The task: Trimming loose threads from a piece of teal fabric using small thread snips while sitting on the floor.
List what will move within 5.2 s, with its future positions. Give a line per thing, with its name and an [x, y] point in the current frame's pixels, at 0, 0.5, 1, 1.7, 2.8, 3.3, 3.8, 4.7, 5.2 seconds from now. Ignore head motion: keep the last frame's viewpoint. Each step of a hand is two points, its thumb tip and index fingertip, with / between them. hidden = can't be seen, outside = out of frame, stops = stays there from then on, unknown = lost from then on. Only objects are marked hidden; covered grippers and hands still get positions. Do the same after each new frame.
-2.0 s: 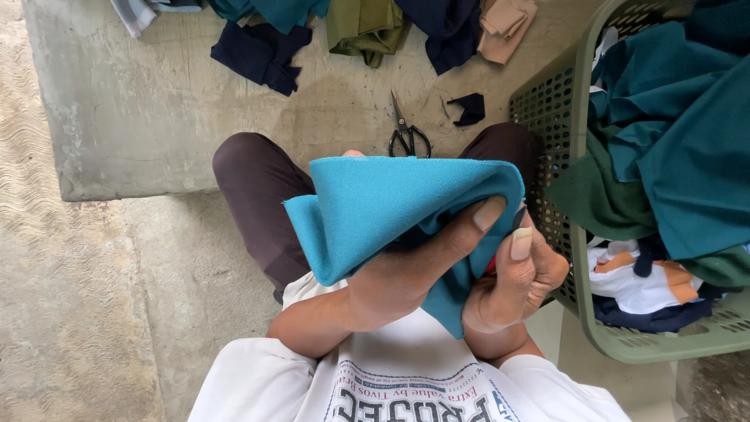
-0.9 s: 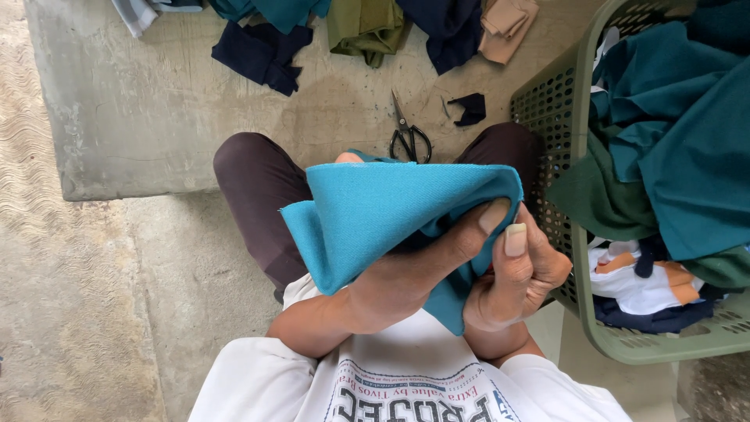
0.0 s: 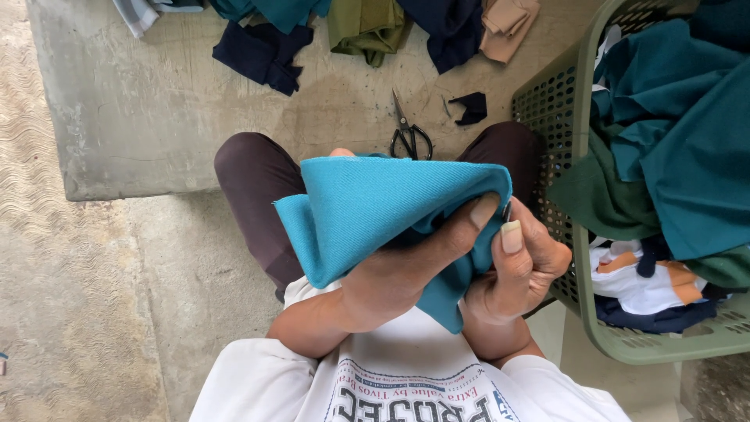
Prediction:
left hand: [484, 215]/[475, 207] [482, 222]/[478, 191] [477, 224]/[468, 192] [480, 225]/[477, 196] [480, 225]/[479, 198] [478, 236]/[481, 198] [485, 228]/[480, 197] [479, 240]/[479, 197] [483, 243]/[483, 202]
right hand: [513, 240]/[507, 199] [512, 241]/[505, 198] [512, 243]/[509, 195] [511, 244]/[496, 206] [510, 244]/[505, 197] [507, 239]/[499, 199] [512, 238]/[512, 198] [516, 237]/[513, 198] [514, 237]/[526, 199]

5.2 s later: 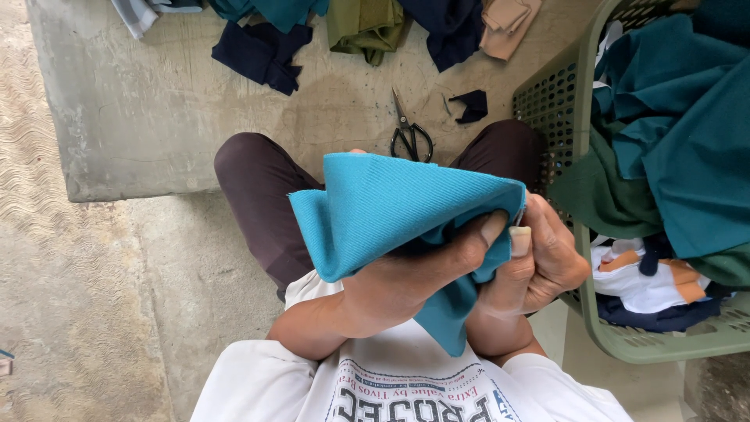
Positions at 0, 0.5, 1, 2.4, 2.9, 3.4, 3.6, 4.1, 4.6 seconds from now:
teal fabric piece: [410, 211] [410, 211] [411, 209] [376, 181] stops
red-handled thread snips: [518, 224] [518, 223] [521, 218] [505, 224] [487, 240] stops
left hand: [483, 244]/[482, 202] [482, 248]/[482, 198] [482, 243]/[483, 196] [437, 228]/[418, 174] [443, 226]/[430, 194] [444, 227]/[430, 180] [444, 229]/[428, 174] [443, 230]/[429, 176] [445, 228]/[432, 181]
right hand: [514, 237]/[526, 200] [515, 233]/[529, 201] [520, 232]/[534, 198] [519, 222]/[482, 192] [508, 234]/[470, 202] [505, 234]/[478, 207] stops

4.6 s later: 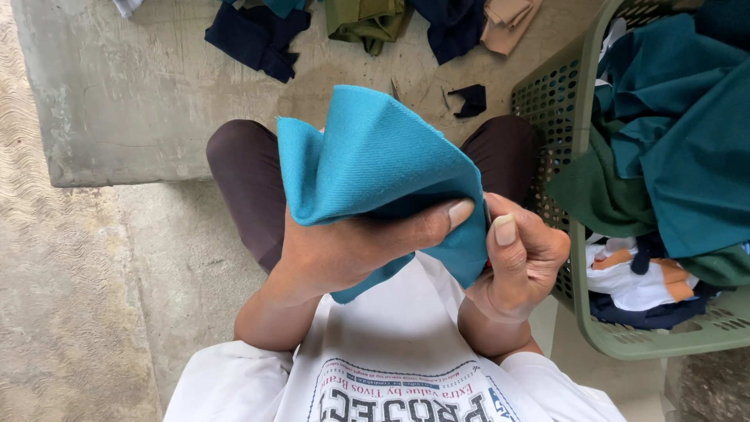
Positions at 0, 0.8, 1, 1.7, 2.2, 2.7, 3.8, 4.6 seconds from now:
teal fabric piece: [381, 173] [389, 175] [392, 175] [391, 178] [391, 180] [398, 181] [405, 183] [406, 182]
left hand: [452, 222]/[438, 174] [454, 228]/[438, 172] [454, 227]/[440, 181] [456, 226]/[441, 171] [457, 229]/[443, 175] [458, 233]/[441, 170] stops

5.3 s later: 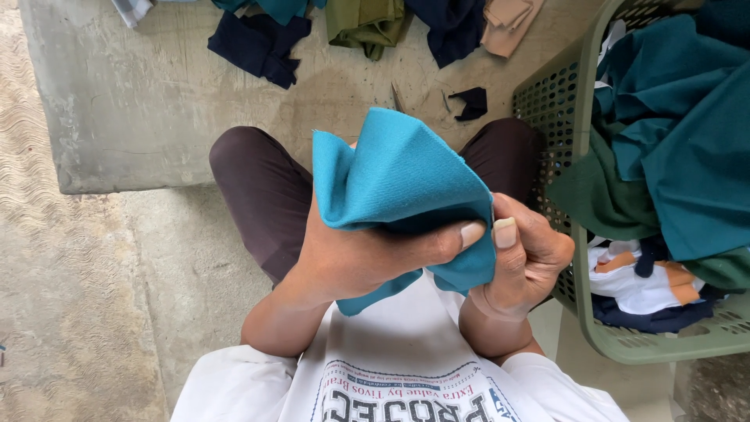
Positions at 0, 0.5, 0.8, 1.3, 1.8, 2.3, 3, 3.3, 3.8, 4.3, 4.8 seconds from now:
teal fabric piece: [405, 188] [406, 188] [407, 189] [410, 189] [413, 189] [410, 183] [402, 200] [401, 198] [404, 200] [405, 208] [404, 207]
left hand: [457, 243]/[443, 183] [459, 242]/[445, 183] [461, 245]/[446, 188] [463, 247]/[452, 189] [465, 248]/[453, 185] [459, 231]/[432, 160] [461, 228]/[392, 139] [465, 226]/[402, 145] [463, 229]/[388, 138] [471, 232]/[408, 154] [468, 234]/[400, 151]
right hand: [504, 231]/[482, 206] [509, 233]/[493, 208] [506, 234]/[481, 218] [509, 235]/[484, 215] [512, 236]/[492, 210] [516, 234]/[499, 201] [514, 236]/[488, 204] [516, 234]/[486, 208] [518, 234]/[491, 204] [521, 237]/[499, 205] [516, 238]/[498, 210]

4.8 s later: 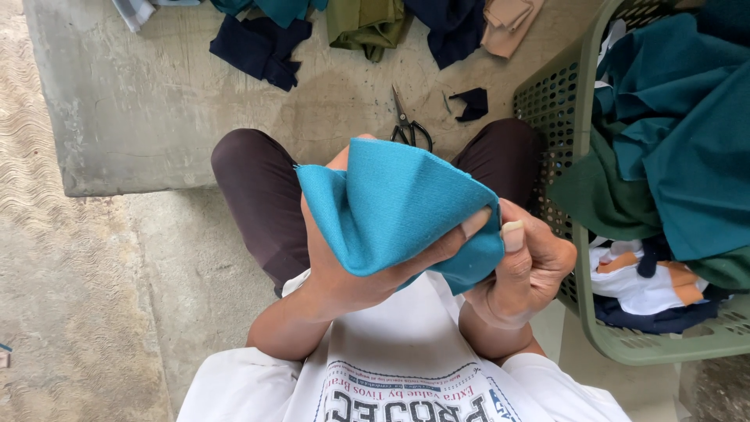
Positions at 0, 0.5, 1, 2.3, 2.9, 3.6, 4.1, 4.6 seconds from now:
teal fabric piece: [401, 211] [400, 205] [407, 204] [407, 197] [410, 196] [401, 194] [396, 203] [387, 210]
red-handled thread snips: [502, 231] [501, 230] [501, 228] [498, 228] [499, 222] [563, 188] [520, 215] [535, 248]
left hand: [464, 237]/[395, 155] [463, 233]/[387, 147] [468, 236]/[418, 156] [462, 238]/[422, 159] [464, 237]/[425, 159] [453, 225]/[421, 171] [436, 245]/[422, 190] [385, 265]/[385, 179]
right hand: [514, 241]/[496, 212] [515, 239]/[496, 209] [514, 235]/[493, 206] [514, 240]/[489, 210] [515, 234]/[489, 208] [526, 183]/[511, 171] [455, 222]/[491, 184] [467, 242]/[513, 216]

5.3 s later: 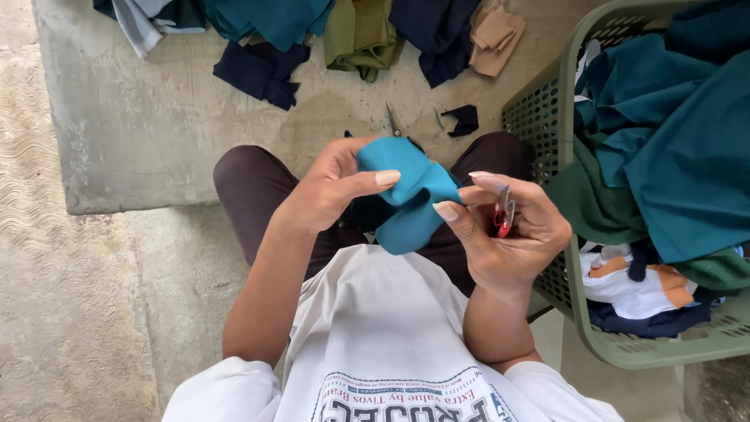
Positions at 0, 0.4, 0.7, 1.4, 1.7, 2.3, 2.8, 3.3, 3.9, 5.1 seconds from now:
teal fabric piece: [404, 193] [393, 192] [377, 195] [383, 212] [373, 206] [360, 181] [383, 185] [382, 181] stops
red-handled thread snips: [504, 213] [496, 215] [479, 220] [481, 225] [463, 215] [462, 225] [458, 233] [457, 231] [462, 233] [462, 226]
left hand: [385, 181]/[392, 174] [396, 158]/[392, 135] [380, 145]/[361, 167] [388, 204]/[369, 196] [392, 178]/[369, 177] [399, 210]/[364, 146] [422, 216]/[393, 136] [426, 208]/[398, 132] [426, 207]/[397, 136] [423, 207]/[396, 142]
right hand: [445, 208]/[482, 180] [438, 209]/[475, 183] [423, 221]/[454, 191] [426, 228]/[453, 199] [416, 224]/[435, 192] [470, 222]/[447, 186] [475, 235]/[447, 207] [472, 229]/[449, 243] [482, 228]/[454, 227] [476, 223]/[449, 217]

